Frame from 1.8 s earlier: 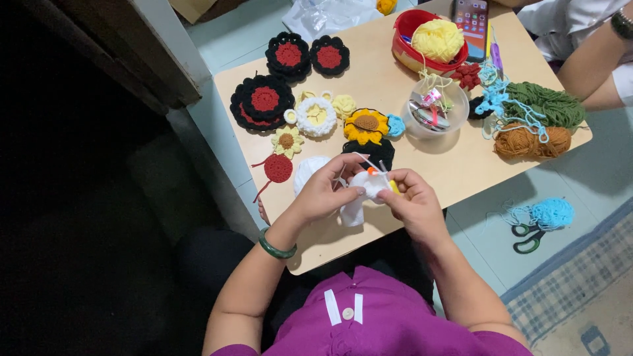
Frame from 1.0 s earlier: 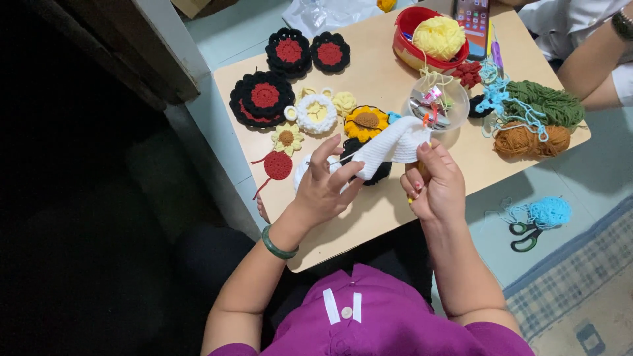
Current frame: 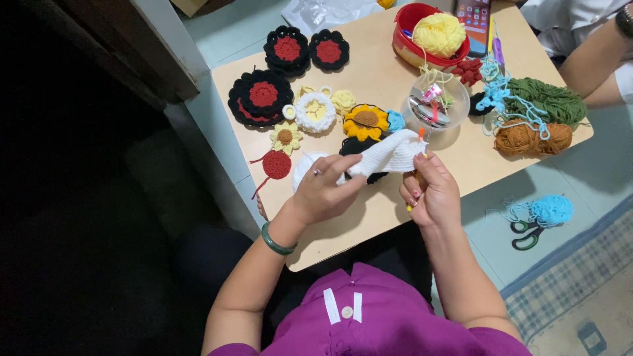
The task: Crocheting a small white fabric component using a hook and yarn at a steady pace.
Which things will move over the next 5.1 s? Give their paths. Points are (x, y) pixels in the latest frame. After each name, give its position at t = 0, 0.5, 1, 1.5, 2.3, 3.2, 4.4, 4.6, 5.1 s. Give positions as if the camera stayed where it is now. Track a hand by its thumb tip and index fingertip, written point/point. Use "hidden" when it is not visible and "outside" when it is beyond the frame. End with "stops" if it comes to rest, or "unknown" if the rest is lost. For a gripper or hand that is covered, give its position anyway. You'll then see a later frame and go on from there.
white crocheted piece: (391, 154) (380, 167) (382, 177) (350, 194) (331, 199) (331, 204) (334, 212) stops
yellow-handled crochet hook: (415, 181) (409, 186) (410, 195) (372, 197) (367, 180) (366, 183) (362, 190) stops
orange stitch marker: (420, 133) (408, 146) (411, 158) (351, 182) (339, 170) (337, 167) (343, 184) stops
left hand: (359, 180)/(365, 179) (317, 171)/(321, 166) (322, 173)/(339, 141) (350, 199)/(353, 156) (337, 179)/(330, 147) (338, 179)/(338, 156) (336, 179)/(338, 181) stops
right hand: (418, 155)/(415, 154) (408, 165)/(405, 168) (409, 178)/(409, 180) (363, 202)/(360, 188) (360, 184)/(357, 171) (355, 185)/(354, 176) (342, 188)/(344, 178) stops

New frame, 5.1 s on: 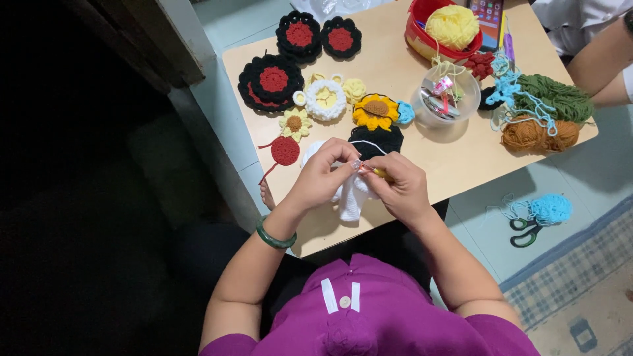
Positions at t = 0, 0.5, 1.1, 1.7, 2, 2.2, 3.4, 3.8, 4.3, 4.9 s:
white crocheted piece: (351, 194) (354, 193) (370, 201) (376, 213) (375, 197) (379, 200) (363, 184) (359, 194) (358, 198) (360, 191)
yellow-handled crochet hook: (380, 173) (379, 172) (388, 170) (391, 177) (401, 168) (409, 167) (394, 161) (385, 168) (389, 174) (391, 179)
orange stitch marker: (361, 168) (364, 167) (368, 174) (374, 181) (362, 154) (365, 168) hidden hidden hidden hidden
left hand: (356, 164)/(356, 165) (357, 164)/(357, 165) (361, 172)/(367, 167) (369, 177)/(375, 178) (361, 158)/(364, 159) (360, 169)/(360, 169) (372, 175)/(378, 151) (367, 171)/(368, 133) (365, 174)/(371, 140) (366, 175)/(373, 143)
right hand: (364, 171)/(362, 164) (365, 168)/(362, 162) (371, 172)/(372, 167) (379, 185)/(378, 180) (388, 175)/(388, 170) (394, 174)/(395, 170) (381, 164)/(379, 156) (386, 170)/(375, 156) (393, 178)/(381, 164) (396, 181)/(383, 166)

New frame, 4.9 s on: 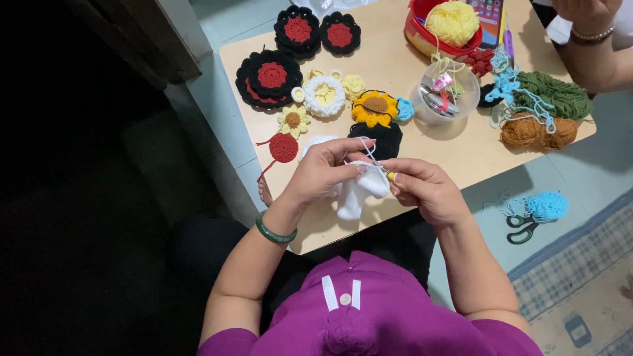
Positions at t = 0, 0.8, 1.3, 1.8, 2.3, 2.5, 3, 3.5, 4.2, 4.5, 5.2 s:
white crocheted piece: (360, 188) (355, 195) (358, 189) (355, 195) (359, 190) (363, 187) (366, 177) (368, 169) (363, 171) (367, 181) (356, 197)
left hand: (366, 172)/(373, 140) (364, 172)/(370, 143) (367, 175)/(374, 141) (362, 172)/(370, 142) (365, 174)/(373, 144) (364, 173)/(374, 144) (371, 171)/(374, 136) (369, 168)/(352, 126) (363, 169)/(357, 122) (361, 168)/(370, 125) (370, 185)/(374, 133)
right hand: (396, 178)/(383, 163) (393, 179)/(382, 164) (395, 181)/(384, 163) (394, 183)/(377, 166) (410, 188)/(383, 170) (406, 191)/(381, 170) (403, 185)/(383, 166) (390, 179)/(388, 154) (403, 178)/(384, 167) (396, 187)/(380, 169) (393, 187)/(390, 176)

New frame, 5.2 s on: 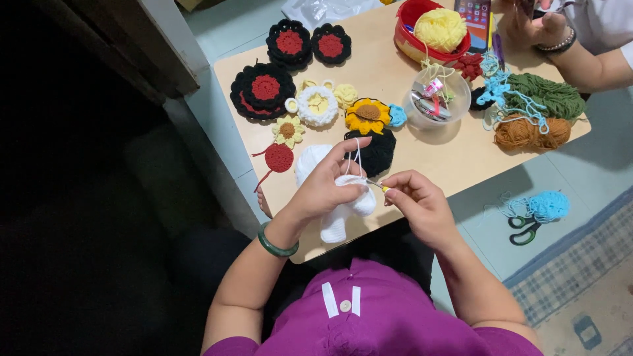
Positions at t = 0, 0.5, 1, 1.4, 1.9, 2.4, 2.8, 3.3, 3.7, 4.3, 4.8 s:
white crocheted piece: (351, 203) (343, 208) (339, 217) (339, 218) (359, 206) (365, 186) (358, 193) (353, 203) (350, 205) (354, 208) (360, 208)
left hand: (364, 190)/(366, 139) (360, 194)/(372, 149) (356, 199)/(383, 167) (354, 201)/(383, 168) (370, 201)/(372, 148) (376, 185)/(376, 148) (374, 188)/(368, 137) (368, 191)/(369, 141) (366, 193)/(370, 148) (370, 199)/(376, 159) (366, 191)/(368, 150)
right hand: (388, 192)/(384, 181) (392, 189)/(385, 187) (395, 196)/(389, 198) (396, 198)/(389, 199) (392, 199)/(375, 186) (390, 191)/(382, 178) (390, 192)/(392, 170) (395, 192)/(393, 185) (396, 193)/(392, 188) (390, 202)/(375, 182) (390, 199)/(378, 177)

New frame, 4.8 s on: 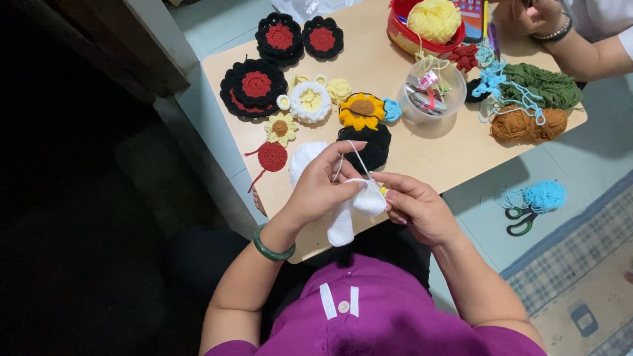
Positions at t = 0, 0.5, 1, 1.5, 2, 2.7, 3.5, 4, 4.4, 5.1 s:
white crocheted piece: (356, 205) (361, 208) (351, 207) (351, 203) (355, 188) (356, 182) (352, 189) (355, 190) (352, 196) (358, 201)
left hand: (362, 188)/(363, 145) (360, 191)/(367, 148) (359, 190)/(368, 150) (357, 188)/(364, 152) (356, 182)/(359, 143) (363, 177)/(357, 139) (359, 178)/(343, 128) (355, 181)/(355, 132) (355, 187)/(364, 143) (371, 188)/(366, 136)
right hand: (387, 194)/(374, 172) (391, 194)/(379, 176) (397, 197)/(374, 185) (404, 202)/(373, 185) (397, 198)/(371, 177) (393, 190)/(372, 170) (393, 185)/(374, 168) (392, 196)/(373, 174) (383, 195)/(364, 173) (383, 188)/(371, 168)

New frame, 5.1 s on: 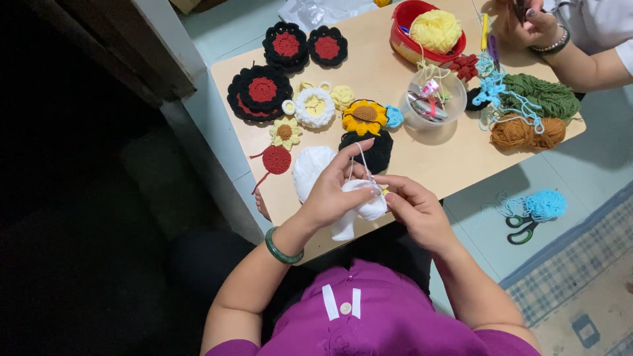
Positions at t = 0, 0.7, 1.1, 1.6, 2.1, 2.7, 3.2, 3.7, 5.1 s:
white crocheted piece: (360, 206) (363, 192) (357, 194) (360, 190) (345, 204) (363, 183) (355, 204) (347, 206) (345, 215)
left hand: (373, 193)/(369, 142) (371, 189)/(381, 156) (369, 189)/(370, 143) (372, 187)/(379, 147) (357, 189)/(363, 142) (377, 182)/(382, 148) (367, 189)/(366, 141) (362, 195)/(363, 144) (363, 204)/(373, 176)
right hand: (385, 193)/(373, 173) (385, 195)/(373, 178) (383, 195)/(380, 175) (383, 195)/(376, 172) (380, 194)/(366, 184) (385, 186)/(372, 175) (385, 195)/(397, 174) (387, 193)/(384, 185) (389, 198)/(387, 189)

